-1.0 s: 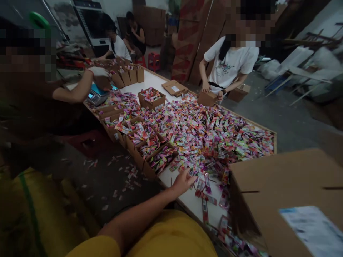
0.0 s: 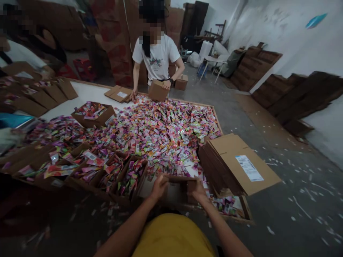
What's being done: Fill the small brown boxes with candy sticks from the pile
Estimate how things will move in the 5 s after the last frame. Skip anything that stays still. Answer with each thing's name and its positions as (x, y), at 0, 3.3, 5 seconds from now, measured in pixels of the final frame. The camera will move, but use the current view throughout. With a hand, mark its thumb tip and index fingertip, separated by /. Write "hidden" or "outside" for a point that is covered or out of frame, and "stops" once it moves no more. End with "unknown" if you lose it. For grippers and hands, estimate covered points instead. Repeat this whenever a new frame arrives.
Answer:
small brown cardboard box: (179, 190) (176, 175) (176, 173)
left hand: (168, 183)/(169, 177) (163, 174)/(165, 165) (161, 179)/(162, 169)

